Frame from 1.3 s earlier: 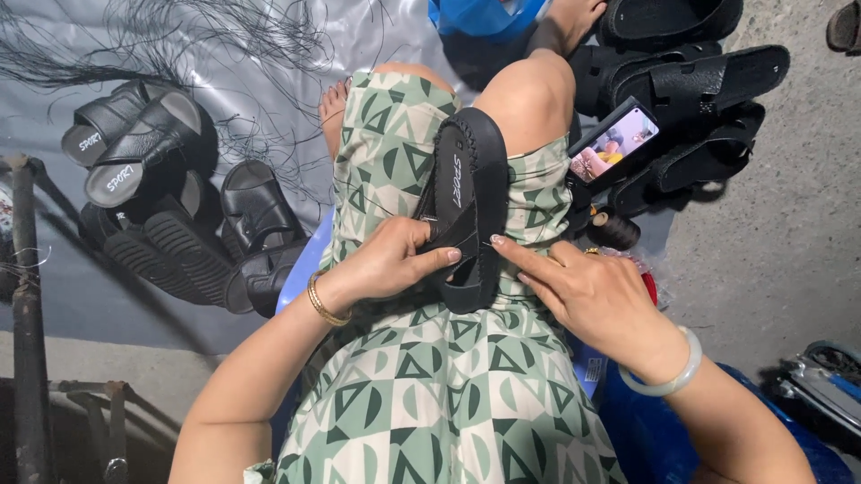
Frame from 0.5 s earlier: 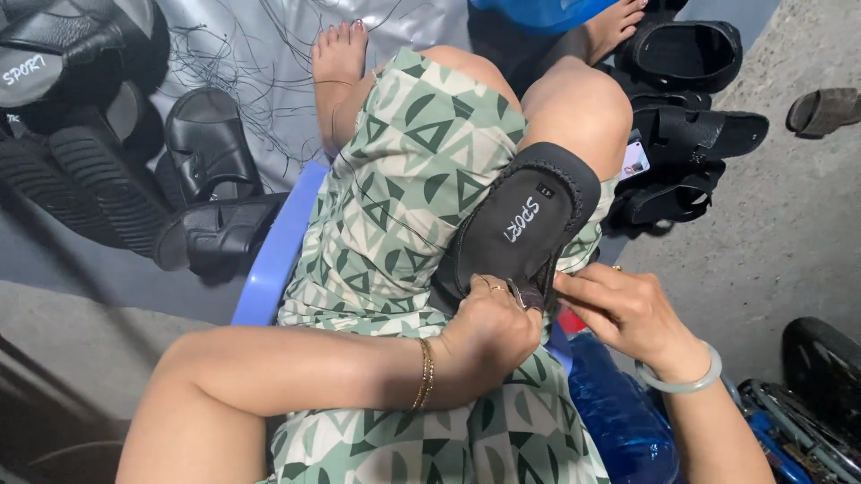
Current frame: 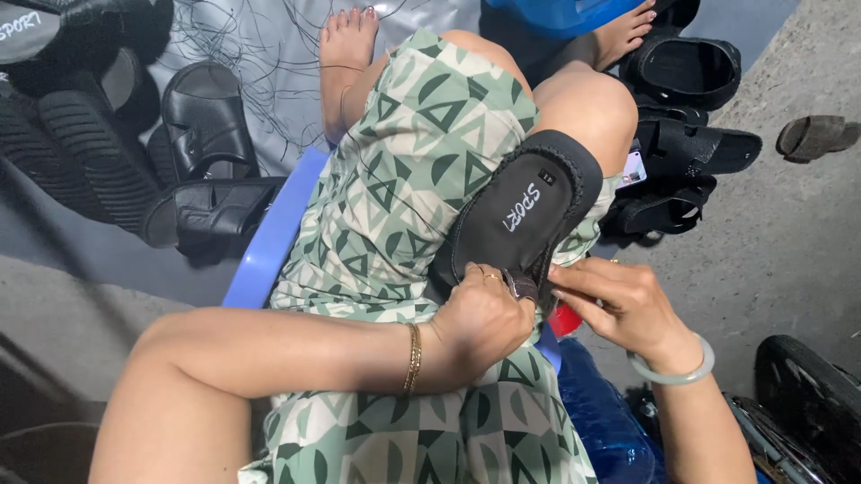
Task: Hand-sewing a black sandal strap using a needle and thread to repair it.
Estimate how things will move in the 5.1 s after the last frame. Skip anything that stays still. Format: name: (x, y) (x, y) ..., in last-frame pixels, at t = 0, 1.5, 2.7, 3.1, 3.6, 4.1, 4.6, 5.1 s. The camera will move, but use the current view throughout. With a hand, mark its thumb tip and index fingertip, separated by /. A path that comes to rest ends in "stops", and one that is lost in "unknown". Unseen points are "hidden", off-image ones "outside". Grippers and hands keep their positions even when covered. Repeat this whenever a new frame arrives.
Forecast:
black SPORT cross-strap sandal: (517, 226) (521, 228) (505, 225) (506, 224) (506, 224) (506, 224) (500, 218) (499, 219)
wooden-handled sewing awl: hidden (583, 292) (601, 305) (661, 297) (588, 310) (609, 312) (602, 306) (580, 298)
thin dark sewing thread: hidden (553, 275) (525, 265) (513, 257) (528, 267) (548, 270) (518, 267) (498, 257)
left hand: (506, 304)/(497, 310) (495, 259)/(497, 243) (442, 223)/(438, 222) (396, 189)/(385, 178) (364, 73)/(375, 111) outside/(375, 43) (500, 290)/(478, 287) (509, 297)/(474, 309)
right hand: (556, 289)/(543, 278) (587, 301)/(565, 255) (580, 299)/(582, 290) (657, 290)/(662, 288) (570, 284)/(567, 274) (626, 266)/(610, 275) (582, 315)/(564, 276) (576, 315)/(549, 275)

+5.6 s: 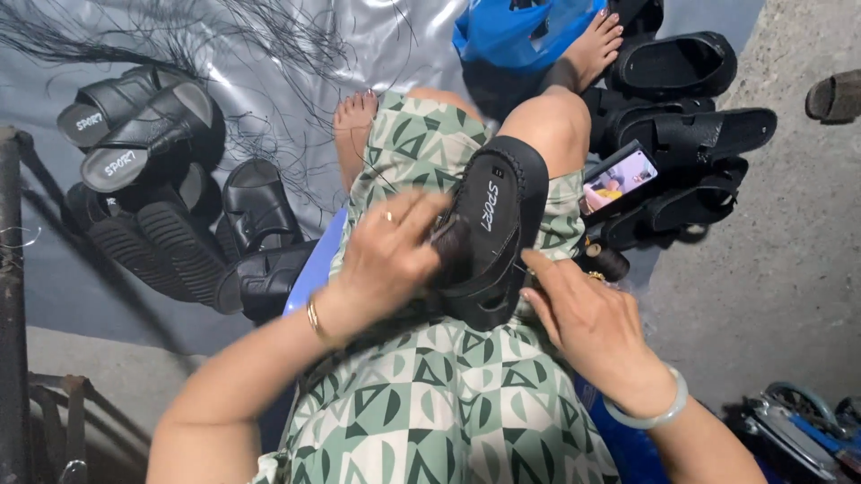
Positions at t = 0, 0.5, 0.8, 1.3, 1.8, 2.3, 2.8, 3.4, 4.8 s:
wooden-handled sewing awl: (552, 282) (541, 281) (564, 286) (660, 289) (575, 291) (697, 284) (842, 276) (594, 296) (573, 271)
thin dark sewing thread: (478, 237) (479, 214) (496, 235) (509, 254) (514, 261) (507, 256) (521, 262) (500, 261) (493, 252)
left hand: (465, 240)/(442, 242) (472, 259)/(468, 257) (474, 260)/(484, 228) (474, 256)/(485, 232) (444, 232)/(445, 226) (439, 223)/(437, 222) (320, 131)/(336, 158) (330, 67)/(329, 100) (471, 259)/(458, 274)
right hand: (526, 290)/(523, 258) (522, 285)/(519, 241) (566, 301)/(530, 255) (655, 295)/(618, 236) (528, 303)/(546, 260) (538, 267)/(543, 270) (788, 259)/(778, 219) (605, 249)/(593, 271) (563, 287)/(526, 255)

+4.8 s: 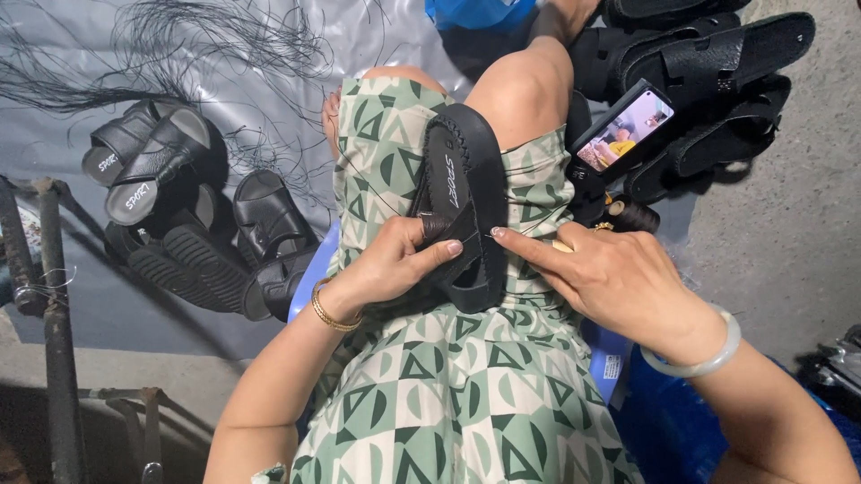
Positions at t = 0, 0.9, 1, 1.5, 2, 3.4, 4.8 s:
black SPORT cross-strap sandal: (461, 207) (489, 213) (490, 214) (477, 210) (444, 216) (459, 216) (472, 208)
wooden-handled sewing awl: (552, 246) (550, 247) (548, 248) (538, 250) (525, 252) (537, 257) (582, 250)
left hand: (451, 246)/(441, 263) (499, 292)/(495, 312) (495, 290)/(493, 314) (505, 291)/(487, 300) (410, 277)/(415, 277) (402, 225)/(395, 231) (401, 210)/(400, 187)
right hand: (543, 264)/(499, 236) (558, 247)/(524, 235) (558, 243)/(521, 234) (512, 260)/(502, 249) (516, 259)/(490, 222) (522, 259)/(522, 249) (566, 264)/(541, 223)

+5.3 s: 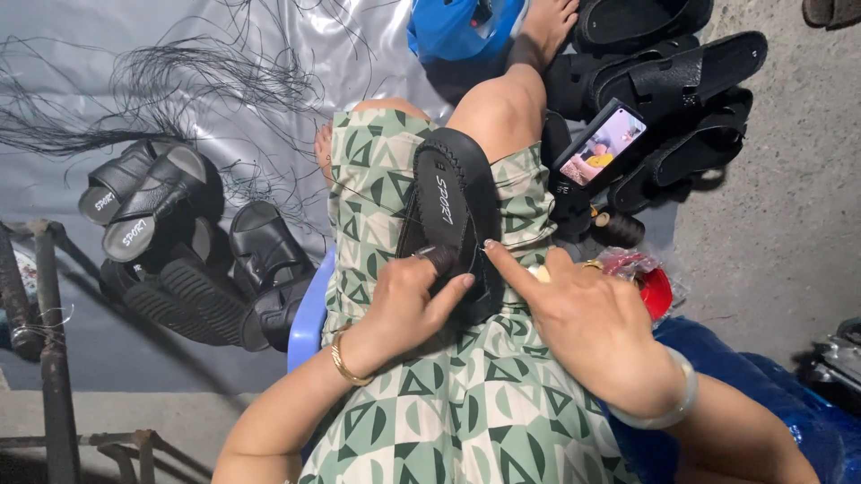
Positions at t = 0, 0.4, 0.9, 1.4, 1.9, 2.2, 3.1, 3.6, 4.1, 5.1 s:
black SPORT cross-strap sandal: (452, 223) (452, 227) (439, 224) (437, 218) (453, 222) (457, 225) (456, 226) (456, 226) (456, 226) (460, 245)
wooden-handled sewing awl: (535, 272) (514, 268) (517, 264) (502, 264) (603, 250) (617, 295) (853, 252) (563, 241) (636, 187) (541, 288)
thin dark sewing thread: (471, 245) (467, 247) (446, 242) (447, 239) (480, 248) (484, 252) (481, 248) (483, 248) (488, 247) (473, 266)
left hand: (461, 275)/(434, 301) (481, 286)/(465, 305) (401, 286)/(397, 280) (408, 274)/(422, 266) (447, 265)/(441, 230) (421, 244)/(425, 226) (293, 181)/(293, 193) (245, 105)/(264, 125) (267, 136)/(253, 117) (456, 276)/(455, 271)
right hand: (539, 285)/(490, 252) (489, 277)/(482, 261) (502, 274)/(485, 230) (499, 269)/(478, 227) (602, 250)/(556, 207) (603, 280)/(601, 287) (819, 196)/(800, 199) (527, 247)/(534, 251) (581, 170)/(595, 131) (536, 302)/(505, 271)

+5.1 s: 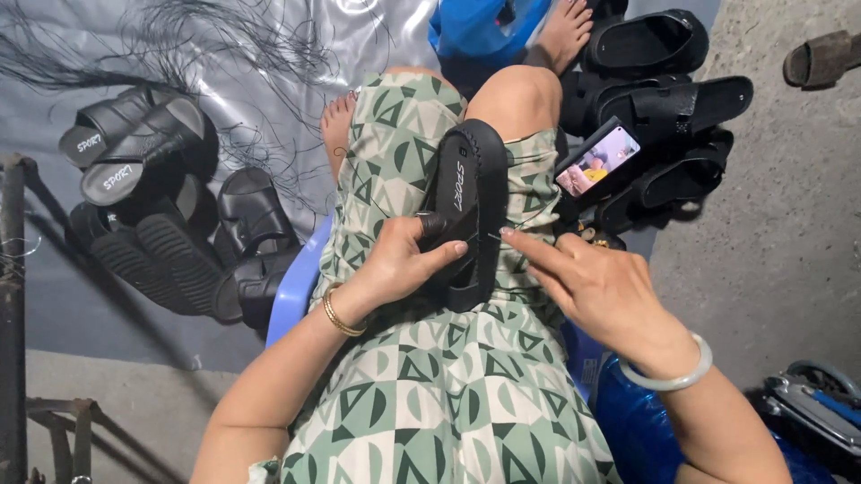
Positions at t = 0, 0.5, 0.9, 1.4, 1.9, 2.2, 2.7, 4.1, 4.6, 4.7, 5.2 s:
black SPORT cross-strap sandal: (465, 215) (465, 211) (464, 207) (478, 217) (479, 217) (471, 211) (445, 189) (462, 209) stops
wooden-handled sewing awl: (545, 255) (535, 245) (543, 246) (530, 246) (525, 243) (517, 245) (516, 247) (583, 236) (551, 257) (545, 262) (609, 242)
thin dark sewing thread: (476, 237) (472, 235) (461, 222) (469, 225) (476, 229) (481, 231) hidden (486, 235) (488, 232) (489, 239) (490, 219)
left hand: (459, 244)/(458, 240) (454, 244)/(458, 237) (463, 249)/(457, 251) (517, 301)/(485, 306) (526, 305)/(490, 302) (513, 295)/(479, 292) (407, 275)/(413, 271) (391, 214)/(385, 216) (297, 140)/(309, 174) (295, 117)/(307, 145) (266, 61)/(272, 88)
right hand: (539, 268)/(511, 236) (526, 260)/(496, 231) (528, 263)/(499, 233) (536, 248)/(507, 227) (523, 244)/(502, 226) (511, 250)/(497, 227) (525, 257)/(474, 217) (541, 237)/(547, 238) (614, 217)/(603, 197) (524, 251)/(516, 239) (602, 202)/(605, 211)

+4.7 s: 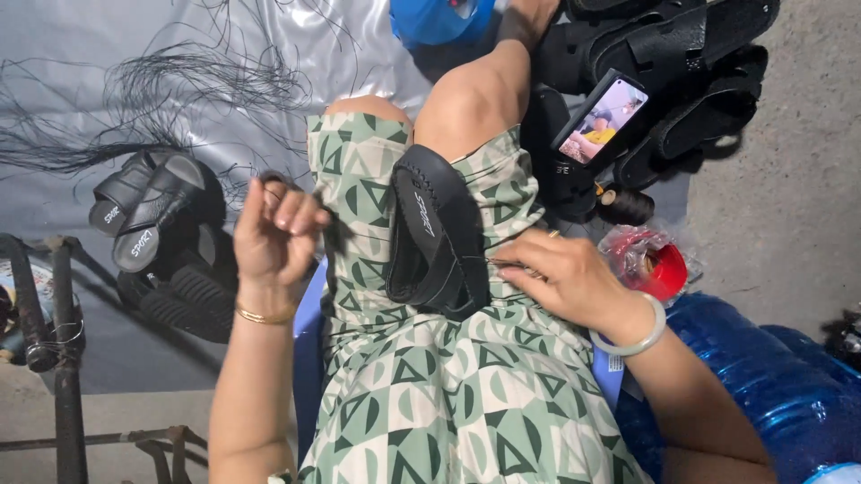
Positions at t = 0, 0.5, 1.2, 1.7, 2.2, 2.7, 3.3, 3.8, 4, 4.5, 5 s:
wooden-handled sewing awl: (531, 272) (594, 245) (519, 271) (490, 267) (489, 266) (578, 307) (583, 231) (609, 240) (561, 242) (623, 203) (531, 258)
thin dark sewing thread: (468, 258) (463, 240) (445, 251) (419, 249) (429, 244) (458, 259) (465, 252) (459, 255) (458, 252) (450, 248) (443, 244)
left hand: (248, 178)/(267, 203) (207, 129)/(223, 150) (448, 286)/(408, 302) (385, 241)/(373, 258) (419, 264)/(415, 254) (401, 250)/(387, 238) (371, 240)/(363, 236) (233, 191)/(258, 212) (208, 155)/(228, 173) (257, 190)/(240, 179) (433, 260)/(436, 267)
right hand: (508, 264)/(497, 252) (579, 202)/(585, 211) (539, 283)/(474, 248) (469, 278)/(480, 253) (472, 274)/(470, 228) (569, 307)/(558, 299) (500, 254)/(494, 251) (498, 273)/(488, 254) (521, 249)/(529, 255) (592, 204)/(591, 178) (518, 271)/(481, 243)

